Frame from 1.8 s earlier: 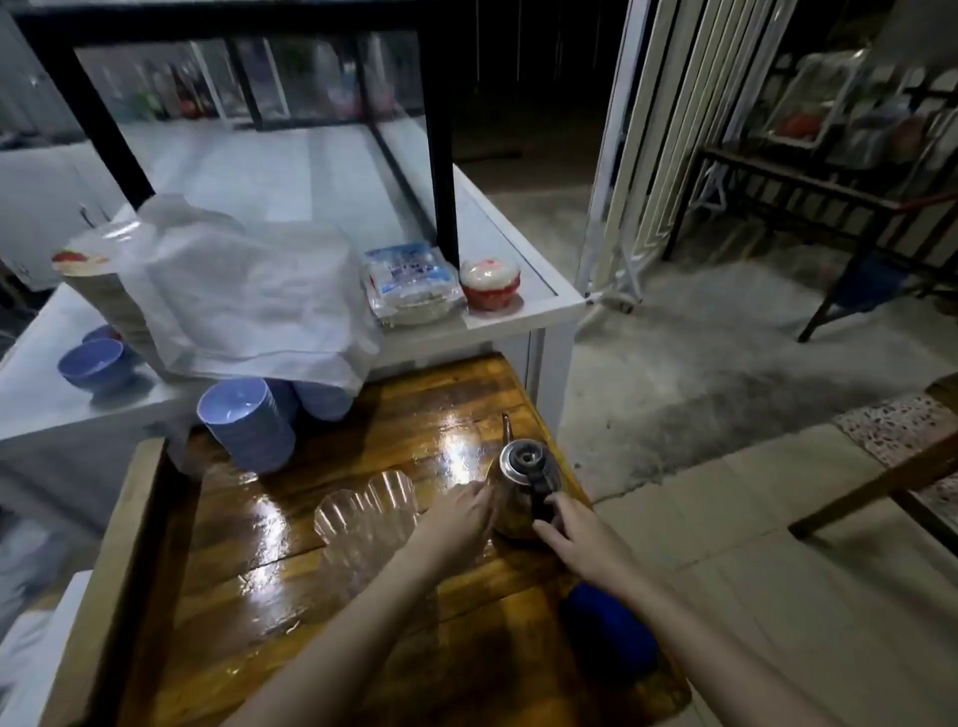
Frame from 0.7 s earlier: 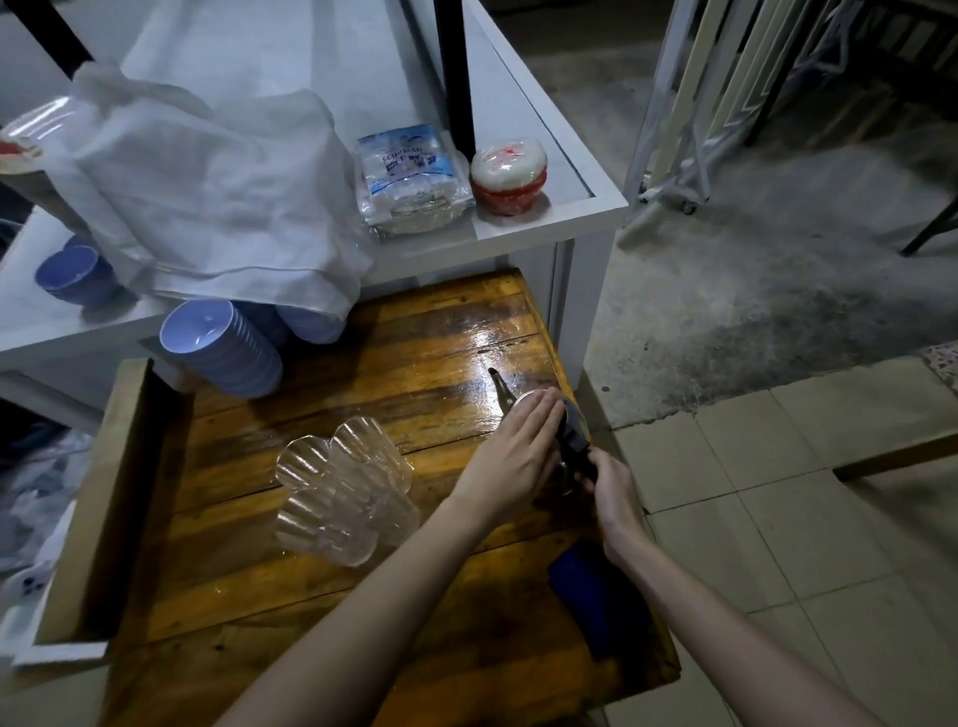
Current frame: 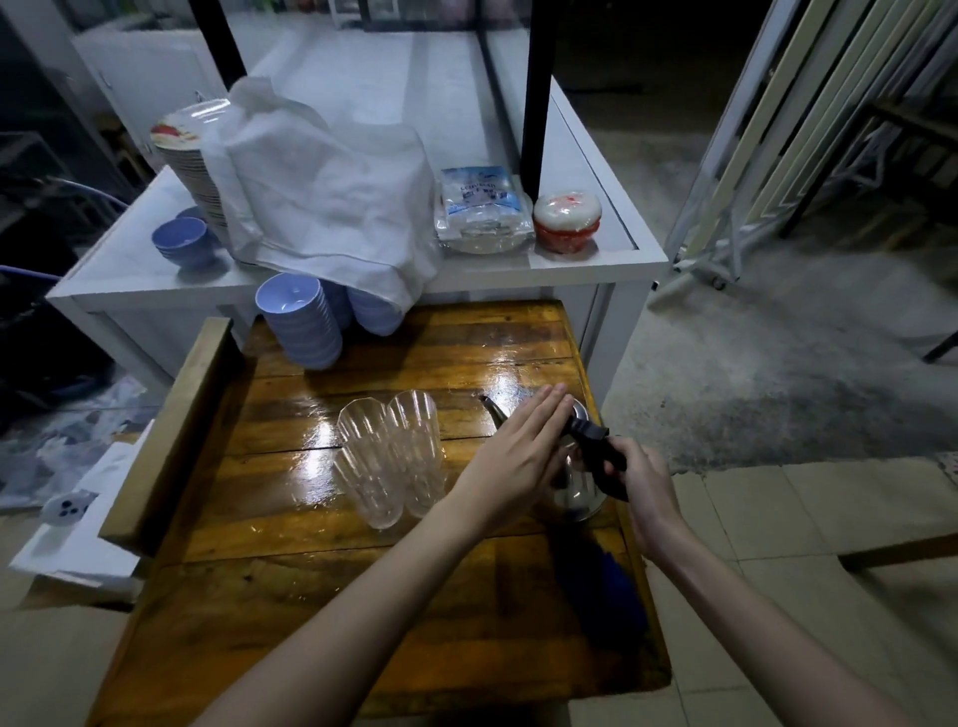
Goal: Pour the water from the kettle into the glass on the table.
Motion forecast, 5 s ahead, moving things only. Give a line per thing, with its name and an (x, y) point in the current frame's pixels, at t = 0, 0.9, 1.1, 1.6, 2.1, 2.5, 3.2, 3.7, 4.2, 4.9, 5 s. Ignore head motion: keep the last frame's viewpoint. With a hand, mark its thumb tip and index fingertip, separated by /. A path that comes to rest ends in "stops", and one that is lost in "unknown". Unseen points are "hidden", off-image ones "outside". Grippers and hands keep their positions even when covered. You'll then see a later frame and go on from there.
steel kettle with black handle: (569, 463) (526, 480) (527, 478) (534, 475) (536, 470) (535, 467) (539, 459) (541, 455) (541, 455) (540, 448) (540, 447)
left hand: (567, 444)/(566, 391) (507, 459)/(496, 404) (507, 455)/(493, 400) (507, 452)/(494, 397) (503, 447)/(489, 393) (500, 446)/(486, 392) (499, 442)/(485, 389) (501, 441)/(485, 388) (498, 442)/(484, 388) stops
right hand: (613, 438)/(597, 453) (556, 427)/(548, 455) (553, 423)/(547, 454) (555, 417)/(546, 446) (551, 404)/(539, 434) (547, 402)/(545, 438) (546, 392)/(545, 429) (545, 387)/(550, 425) (544, 385)/(554, 424) stops

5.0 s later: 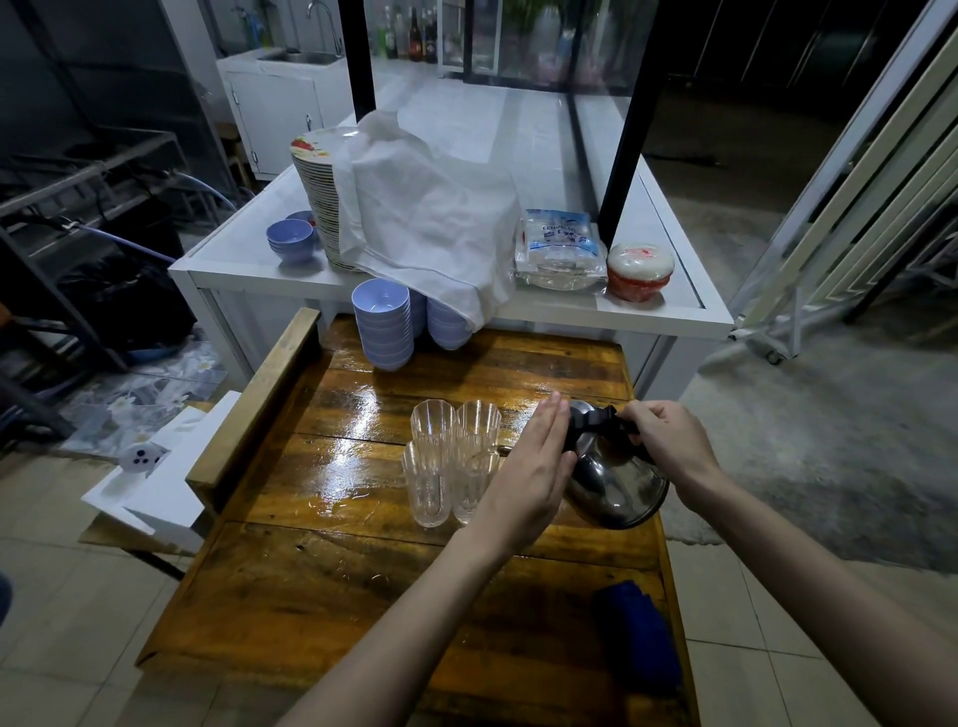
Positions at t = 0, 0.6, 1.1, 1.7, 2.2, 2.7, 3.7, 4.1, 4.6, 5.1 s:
steel kettle with black handle: (611, 466) (603, 475) (585, 449) (570, 436) (570, 430) stops
left hand: (572, 449)/(562, 397) (577, 446)/(569, 397) (549, 426)/(539, 377) (527, 422)/(515, 374) (524, 419)/(511, 371) (524, 421)/(511, 374) (517, 423)/(506, 374) stops
right hand: (619, 404)/(625, 440) (626, 417)/(614, 448) (597, 383)/(592, 420) (573, 371)/(571, 407) (568, 366)/(566, 398) (567, 367)/(563, 397) (562, 369)/(559, 399) (562, 367)/(560, 399) (565, 366)/(563, 403) (556, 359)/(558, 392)

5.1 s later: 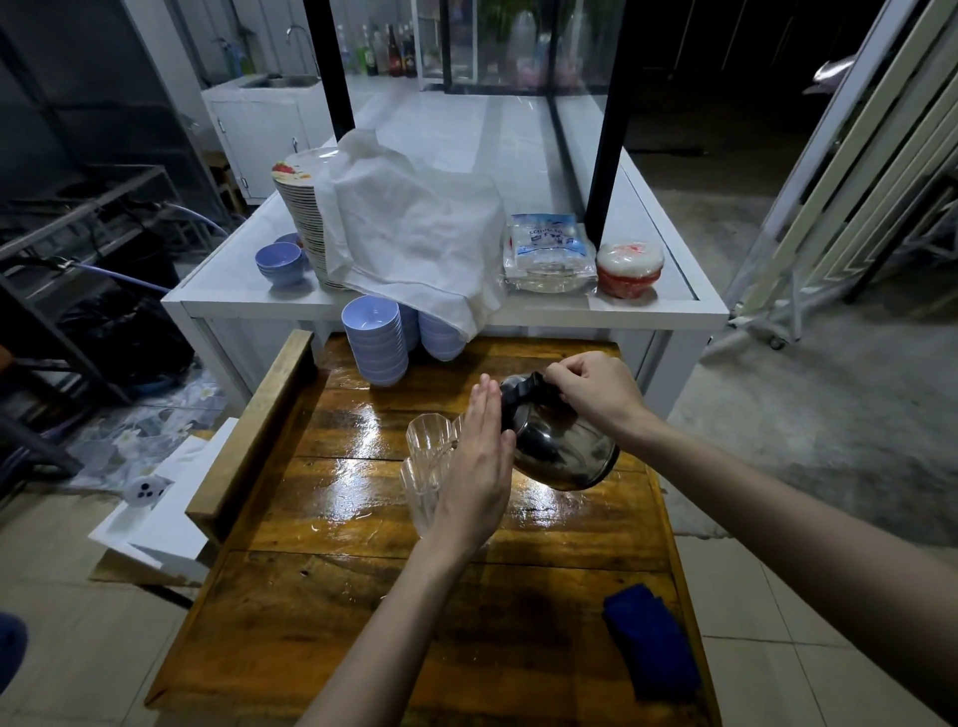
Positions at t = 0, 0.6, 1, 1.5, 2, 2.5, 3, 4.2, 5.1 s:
steel kettle with black handle: (557, 435) (552, 434) (556, 436) (572, 429) (580, 409) (582, 400) stops
left hand: (509, 427)/(492, 380) (500, 428)/(487, 381) (508, 424)/(497, 376) (533, 405)/(527, 361) (535, 396)/(521, 355) (538, 393)/(520, 353) (532, 391)/(514, 351) stops
right hand: (545, 366)/(549, 399) (538, 363)/(546, 399) (550, 368)/(554, 403) (584, 363)/(580, 398) (576, 345)/(578, 380) (572, 336)/(567, 362) (563, 334)/(563, 362) stops

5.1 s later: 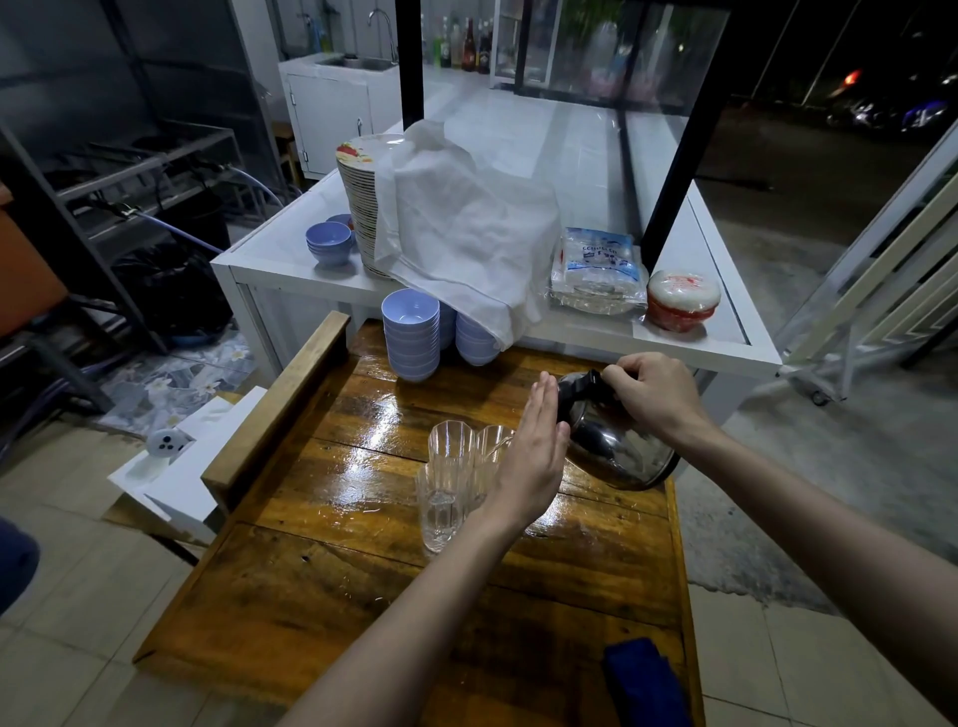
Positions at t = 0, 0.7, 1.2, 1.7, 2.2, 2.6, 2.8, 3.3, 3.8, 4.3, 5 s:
steel kettle with black handle: (614, 433) (616, 435) (603, 437) (569, 408) (558, 404) (557, 402) (553, 398) (551, 392) (547, 392) stops
left hand: (565, 421)/(549, 377) (567, 422)/(552, 378) (563, 407)/(555, 364) (522, 398)/(506, 354) (510, 402)/(490, 359) (509, 403)/(488, 360) (506, 400)/(483, 358) (503, 397)/(478, 356) (500, 397)/(475, 357) (494, 399)/(468, 361) (493, 399)/(466, 363)
right hand: (606, 365)/(610, 396) (611, 366)/(607, 394) (614, 367)/(614, 400) (562, 339)/(560, 366) (539, 339)/(546, 367) (534, 339)/(544, 368) (531, 334)/(544, 364) (523, 330)/(535, 354) (513, 325)/(524, 350) (504, 328)/(518, 353) (501, 329)/(520, 352)

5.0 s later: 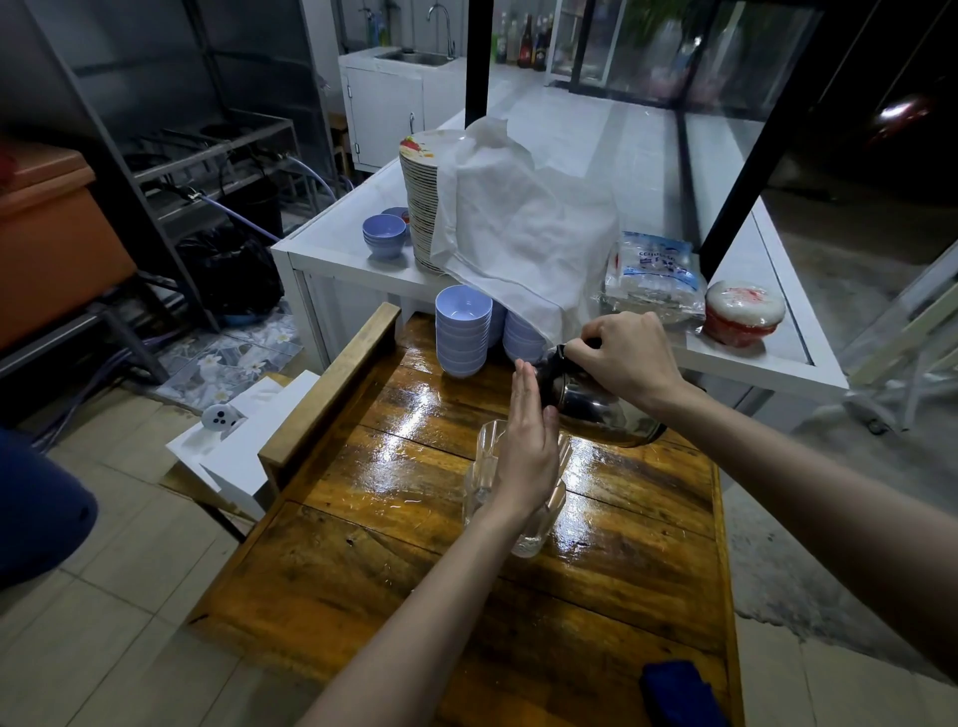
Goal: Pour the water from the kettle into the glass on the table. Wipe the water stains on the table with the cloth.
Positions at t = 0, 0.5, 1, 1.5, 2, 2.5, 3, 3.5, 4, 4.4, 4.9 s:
steel kettle with black handle: (600, 397) (603, 400) (655, 434) (663, 508) (666, 521) (655, 513) stops
folded blue cloth: (681, 697) (681, 697) (681, 697) (681, 697) (681, 697) (686, 711) (623, 682) (534, 643) (534, 618) (481, 647) (509, 613)
left hand: (554, 402)/(527, 364) (558, 404)/(534, 362) (621, 402)/(615, 360) (661, 480)/(677, 439) (663, 500)/(693, 464) (606, 635)/(619, 592) (374, 636)/(376, 592) (308, 549)/(304, 514) stops
right hand: (569, 333)/(583, 357) (579, 335)/(593, 364) (674, 370)/(669, 401) (716, 480)/(703, 493) (724, 505)/(708, 509) (674, 696)/(686, 672) (598, 682)/(634, 649) (539, 645)/(560, 607) (537, 612)/(577, 594) (474, 656)/(507, 616) (500, 607)/(542, 590)

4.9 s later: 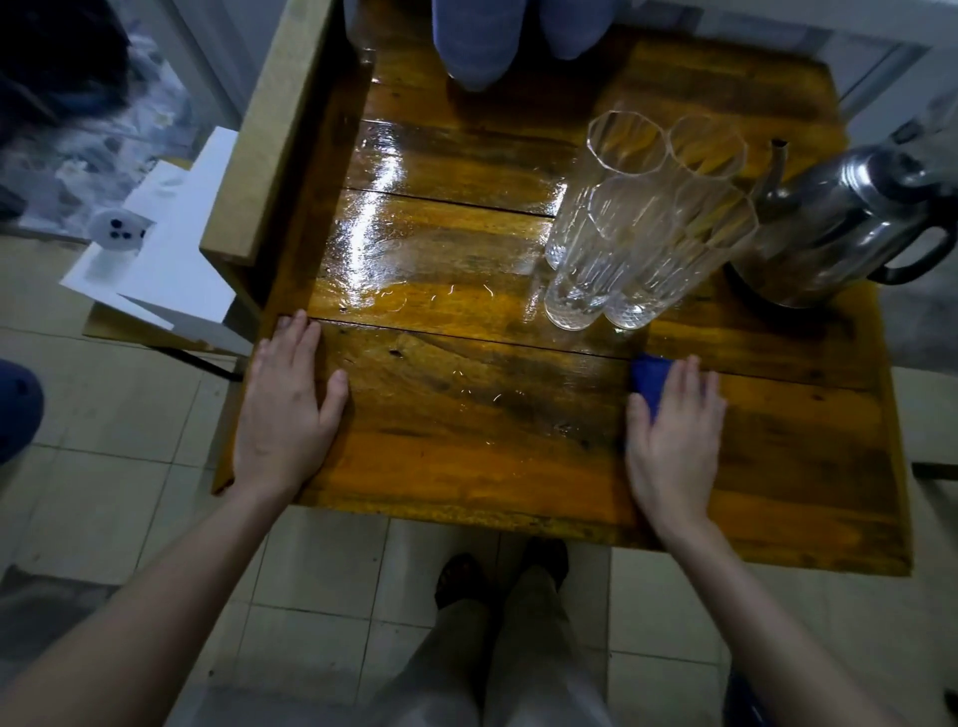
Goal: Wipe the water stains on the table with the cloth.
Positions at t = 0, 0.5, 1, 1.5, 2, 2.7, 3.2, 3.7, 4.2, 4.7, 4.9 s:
folded blue cloth: (659, 400) (493, 393) (498, 441) (517, 424) (368, 377) (441, 226) (451, 317) (347, 330) (370, 222) (451, 256) (432, 342)
left hand: (341, 367)/(314, 321) (340, 368)/(315, 321) (339, 368)/(312, 320) (337, 367)/(309, 320) (317, 366)/(309, 320) stops
right hand: (627, 395)/(668, 364) (471, 396)/(504, 351) (497, 468)/(493, 411) (502, 444)/(514, 392) (359, 398)/(357, 345) (433, 235)/(449, 206) (438, 338)/(458, 294) (339, 355)/(343, 310) (374, 232)/(383, 195) (441, 270)/(463, 237) (421, 362)/(440, 317)

